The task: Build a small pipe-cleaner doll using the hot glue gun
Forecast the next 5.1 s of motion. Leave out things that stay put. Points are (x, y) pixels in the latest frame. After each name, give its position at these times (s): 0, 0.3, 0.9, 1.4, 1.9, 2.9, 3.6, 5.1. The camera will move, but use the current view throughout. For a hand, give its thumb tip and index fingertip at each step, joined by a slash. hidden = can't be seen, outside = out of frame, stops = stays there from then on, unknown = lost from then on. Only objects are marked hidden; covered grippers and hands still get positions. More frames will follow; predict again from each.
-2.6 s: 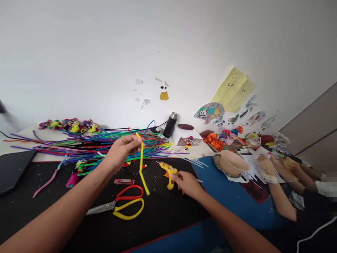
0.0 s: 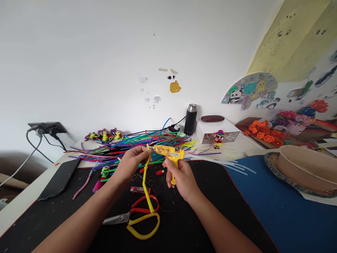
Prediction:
yellow pipe cleaner: (144, 179) (147, 180) (147, 182) (147, 183) (147, 183) (146, 183) (145, 182) (152, 180)
right hand: (166, 158)/(164, 167) (165, 158)/(167, 170) (166, 159)/(170, 173) stops

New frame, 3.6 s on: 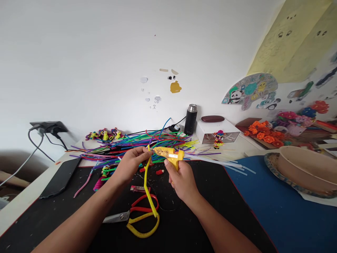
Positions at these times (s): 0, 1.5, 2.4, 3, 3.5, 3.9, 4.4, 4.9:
yellow hot glue gun: (172, 157) (170, 157) (170, 157) (169, 157) (169, 157) (180, 151) (188, 168) (193, 171)
yellow pipe cleaner: (145, 181) (152, 179) (152, 179) (152, 180) (150, 181) (147, 181) (148, 189) (143, 193)
left hand: (154, 151)/(149, 159) (152, 153)/(149, 159) (153, 152)/(148, 159) (153, 153)/(148, 159) (155, 153)/(150, 161) (155, 154)/(150, 162) (156, 157)/(151, 164) (153, 158)/(149, 165)
right hand: (165, 160)/(170, 173) (165, 162)/(170, 174) (165, 162)/(169, 173) (165, 162)/(169, 172) (165, 162)/(170, 173) (173, 154)/(176, 163) (183, 162)/(182, 172) (192, 170)/(200, 183)

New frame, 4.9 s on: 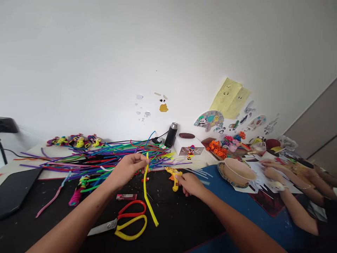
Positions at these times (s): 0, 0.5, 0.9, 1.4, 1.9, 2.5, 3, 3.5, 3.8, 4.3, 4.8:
yellow hot glue gun: (174, 176) (180, 172) stops
yellow pipe cleaner: (145, 190) (139, 194) (141, 191) (154, 185) (154, 178) (163, 170) (160, 175) (161, 174) (160, 174) (160, 175) (157, 178)
left hand: (154, 162)/(148, 169) (153, 163)/(148, 170) (147, 162)/(146, 165) (154, 163)/(152, 165) (154, 163)/(150, 166) (151, 169)/(149, 169) (146, 180)/(147, 181) (149, 160)/(145, 159) (148, 155)/(144, 155) (149, 160)/(144, 158) (152, 162)/(145, 160)
right hand: (173, 176)/(179, 186) (151, 167)/(149, 177) (148, 163)/(145, 171) (154, 164)/(153, 170) (155, 163)/(154, 170) (166, 154)/(163, 160) (163, 157)/(159, 164) (163, 156)/(161, 163) (163, 156)/(160, 163) (162, 157)/(159, 164) (157, 162)/(155, 170)

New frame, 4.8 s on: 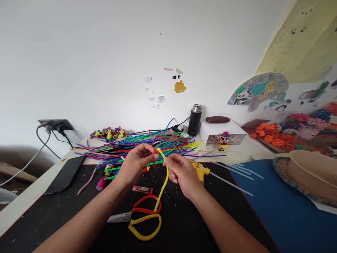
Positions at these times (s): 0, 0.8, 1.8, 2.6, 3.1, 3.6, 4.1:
left hand: (161, 156)/(154, 153) (161, 156)/(154, 146) (161, 154)/(157, 151) (159, 151)/(156, 153) (159, 151)/(156, 154) (158, 152)/(155, 151) (154, 153)/(154, 148)
right hand: (165, 157)/(166, 166) (162, 160)/(163, 169) (162, 161)/(162, 169) (160, 162)/(160, 169) (160, 163)/(161, 171) (160, 162)/(163, 170) (162, 161)/(163, 168)

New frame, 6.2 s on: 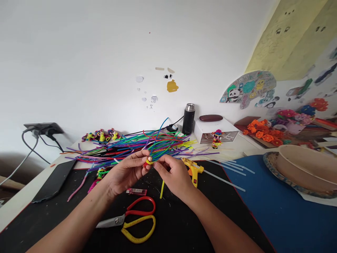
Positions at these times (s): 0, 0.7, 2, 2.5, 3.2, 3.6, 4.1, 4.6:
left hand: (148, 160)/(148, 154) (150, 161)/(149, 156) (153, 160)/(151, 158) (153, 162)/(152, 159) (151, 166)/(153, 162) (151, 167)/(153, 162) (152, 166)/(152, 163) (153, 156)/(154, 157)
right hand: (154, 163)/(156, 169) (155, 163)/(156, 167) (154, 163)/(156, 163) (152, 166)/(153, 166) (151, 168)/(152, 167) (150, 169)/(152, 169) (149, 170)/(150, 169) (151, 165)/(153, 167)

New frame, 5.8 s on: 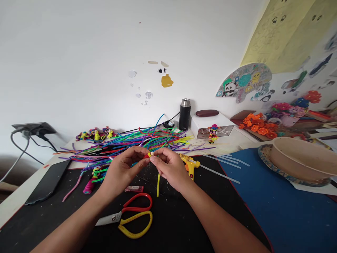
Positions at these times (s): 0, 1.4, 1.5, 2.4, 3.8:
left hand: (150, 159)/(148, 155) (150, 155)/(149, 156) (150, 155)/(149, 157) (146, 161)/(147, 163) (148, 158)/(150, 154)
right hand: (150, 157)/(152, 159) (147, 160)/(150, 164) (147, 160)/(149, 164) (146, 163)/(151, 166) (149, 161)/(148, 159)

